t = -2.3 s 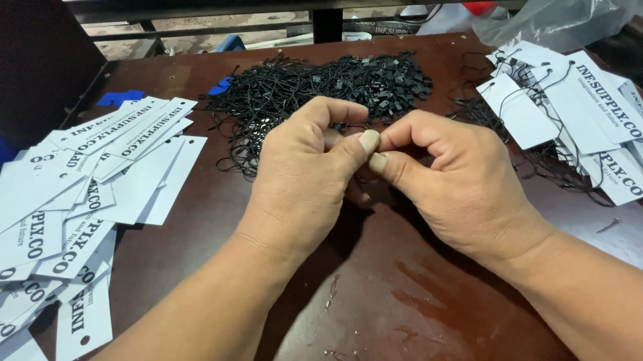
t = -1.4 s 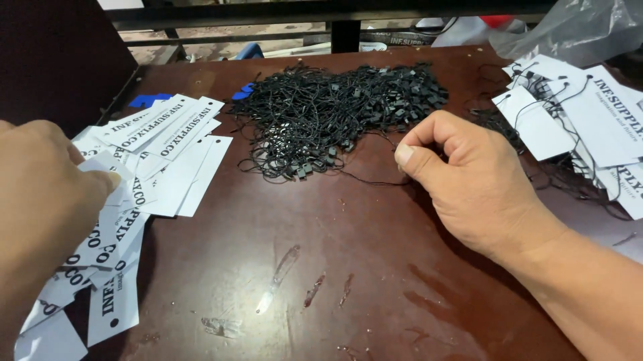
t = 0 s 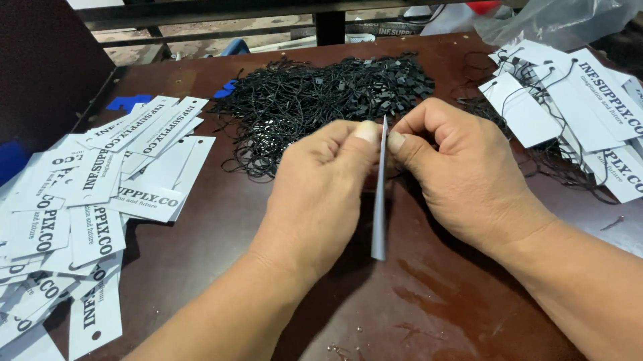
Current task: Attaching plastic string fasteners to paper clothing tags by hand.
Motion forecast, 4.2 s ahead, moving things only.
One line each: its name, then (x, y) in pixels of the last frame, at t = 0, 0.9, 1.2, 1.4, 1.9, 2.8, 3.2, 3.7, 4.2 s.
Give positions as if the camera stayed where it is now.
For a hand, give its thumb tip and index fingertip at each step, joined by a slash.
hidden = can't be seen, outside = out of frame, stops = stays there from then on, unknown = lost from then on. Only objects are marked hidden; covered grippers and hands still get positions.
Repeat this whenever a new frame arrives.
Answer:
white paper clothing tag: (381, 189) (412, 175) (409, 176) (411, 173) (445, 132) (465, 80) stops
black string fastener: (389, 134) (350, 126) (344, 128) (349, 128) (444, 97) (489, 64) hidden hidden hidden
left hand: (372, 129)/(385, 161) (307, 129)/(294, 134) (289, 121)/(288, 127) (290, 121)/(287, 133) (348, 151)/(339, 166) (381, 184)/(379, 191) (371, 170)/(366, 176) (305, 139)/(291, 129) (315, 137)/(307, 133)
right hand: (393, 136)/(393, 153) (404, 131)/(405, 149) (404, 129)/(407, 152) (407, 126)/(413, 148) (467, 91)/(474, 104) (603, 19)/(595, 28) (464, 58)/(454, 56) (355, 160)/(341, 134) (379, 141)/(372, 132)

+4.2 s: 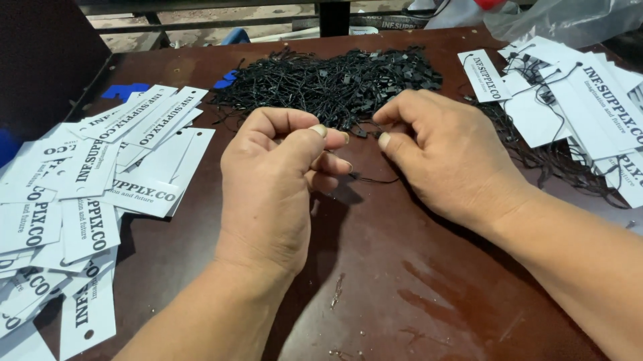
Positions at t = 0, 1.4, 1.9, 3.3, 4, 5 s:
black string fastener: (376, 130) (382, 139) (469, 86) (433, 107) (450, 151) (387, 141)
left hand: (320, 131)/(311, 126) (371, 158)/(380, 119) (354, 149)/(364, 158) (366, 147)/(368, 155) (321, 134)/(333, 144) (399, 158)/(385, 95)
right hand: (384, 137)/(377, 128) (384, 133)/(394, 136) (483, 92)/(471, 70) (466, 75)/(451, 103) (481, 80)/(470, 103) (407, 116)/(419, 144)

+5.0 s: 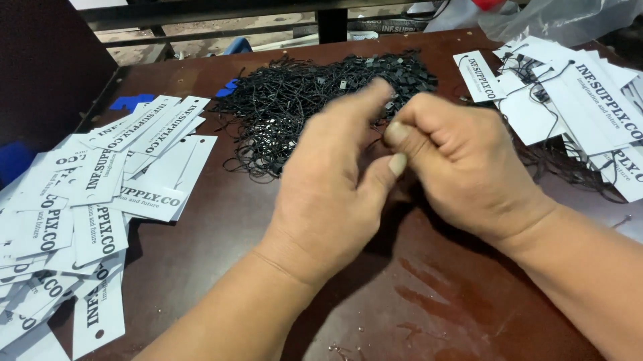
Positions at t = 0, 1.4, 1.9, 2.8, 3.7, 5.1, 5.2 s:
white paper clothing tag: (175, 126) (175, 126) (175, 126) (162, 128) (382, 171) (437, 188) (440, 187)
left hand: (393, 156)/(376, 96) (371, 138)/(368, 169) (286, 113)/(286, 119) (154, 133)/(137, 144) (372, 187)/(383, 146) (368, 142)/(370, 159) (366, 142)/(367, 161)
right hand: (400, 116)/(412, 143) (372, 146)/(379, 149) (389, 134)/(392, 148) (394, 132)/(400, 148) (388, 133)/(395, 141) (388, 158)/(382, 164) (389, 162)/(381, 166)

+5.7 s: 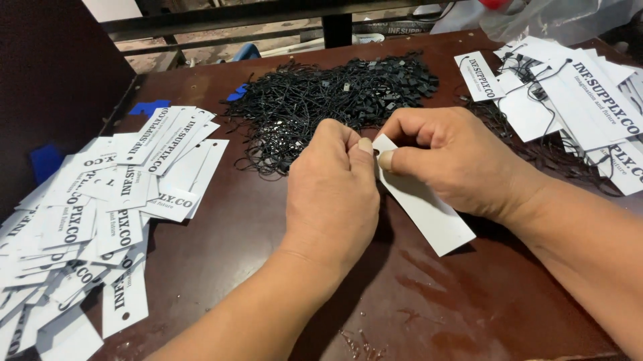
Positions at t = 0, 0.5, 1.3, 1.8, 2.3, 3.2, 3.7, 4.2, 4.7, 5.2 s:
white paper clothing tag: (422, 196) (422, 159) (427, 152) (434, 142) (449, 131) (478, 114) (567, 108) stops
black string fastener: (376, 152) (372, 123) (378, 124) (379, 113) (387, 105) (477, 75) (563, 75) hidden hidden hidden
left hand: (359, 143)/(359, 159) (322, 135)/(329, 145) (327, 139)/(334, 150) (307, 133)/(316, 143) (302, 128)/(299, 137) (344, 147)/(334, 137) (379, 165)/(385, 154) (345, 150)/(359, 136) (345, 150)/(357, 134) (355, 104)/(357, 88)
right hand: (381, 160)/(377, 166) (410, 120)/(406, 128) (419, 118)/(423, 129) (438, 104)/(434, 108) (454, 96)/(453, 97) (494, 71)/(507, 39) (604, 44)/(611, 50) (394, 127)/(387, 127) (389, 127)/(383, 130) (398, 120)/(402, 123)

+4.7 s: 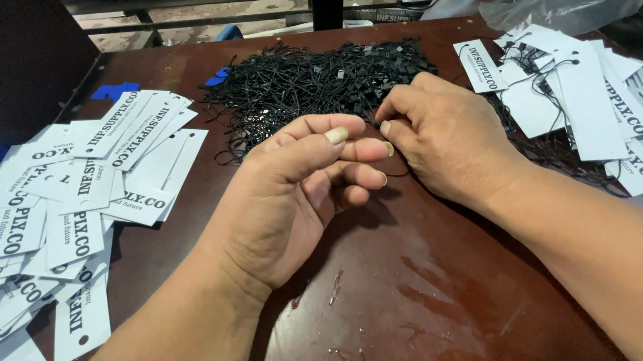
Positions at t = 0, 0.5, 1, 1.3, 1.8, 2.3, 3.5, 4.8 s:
black string fastener: (377, 123) (388, 116) (461, 78) (477, 77) (395, 116) (418, 96) (383, 111) (402, 107)
left hand: (345, 146)/(357, 127) (354, 92)/(356, 73) (369, 113)/(372, 110) (344, 103)/(348, 108) (376, 114)/(382, 81) (375, 110)/(371, 93) (372, 119)/(373, 102) (116, 139)/(62, 160)
right hand: (388, 119)/(380, 122) (400, 112)/(404, 115) (487, 57)/(480, 48) (507, 61)/(500, 48) (415, 116)/(399, 76) (429, 92)/(423, 105) (395, 116)/(389, 102) (412, 112)/(413, 126)

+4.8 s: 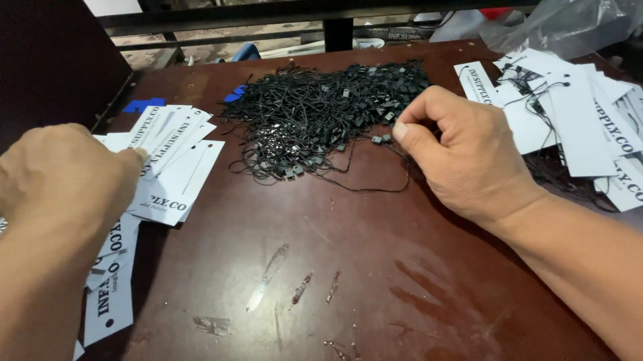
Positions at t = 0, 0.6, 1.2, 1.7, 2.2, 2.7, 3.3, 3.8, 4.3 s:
white paper clothing tag: (149, 132) (140, 131) (143, 100) (390, 158) (406, 179) (395, 182) (399, 188) (402, 195) (410, 202)
black string fastener: (395, 122) (396, 125) (394, 125) (393, 122) (388, 128) (387, 127) (389, 133) (394, 136) (385, 142)
left hand: (142, 148)/(95, 166) (149, 155)/(93, 166) (123, 117)/(120, 125) (355, 135)/(374, 118) (394, 135)/(385, 114) (369, 125)/(387, 126) (389, 142)/(391, 132) (384, 141)/(390, 140) (372, 142)/(372, 156)
right hand: (404, 127)/(405, 139) (406, 126)/(405, 141) (405, 126)/(404, 138) (398, 117)/(406, 128) (398, 132)/(403, 134) (393, 125)/(398, 136) (391, 133)/(398, 142) (387, 139)/(392, 153) (395, 145)/(389, 164)

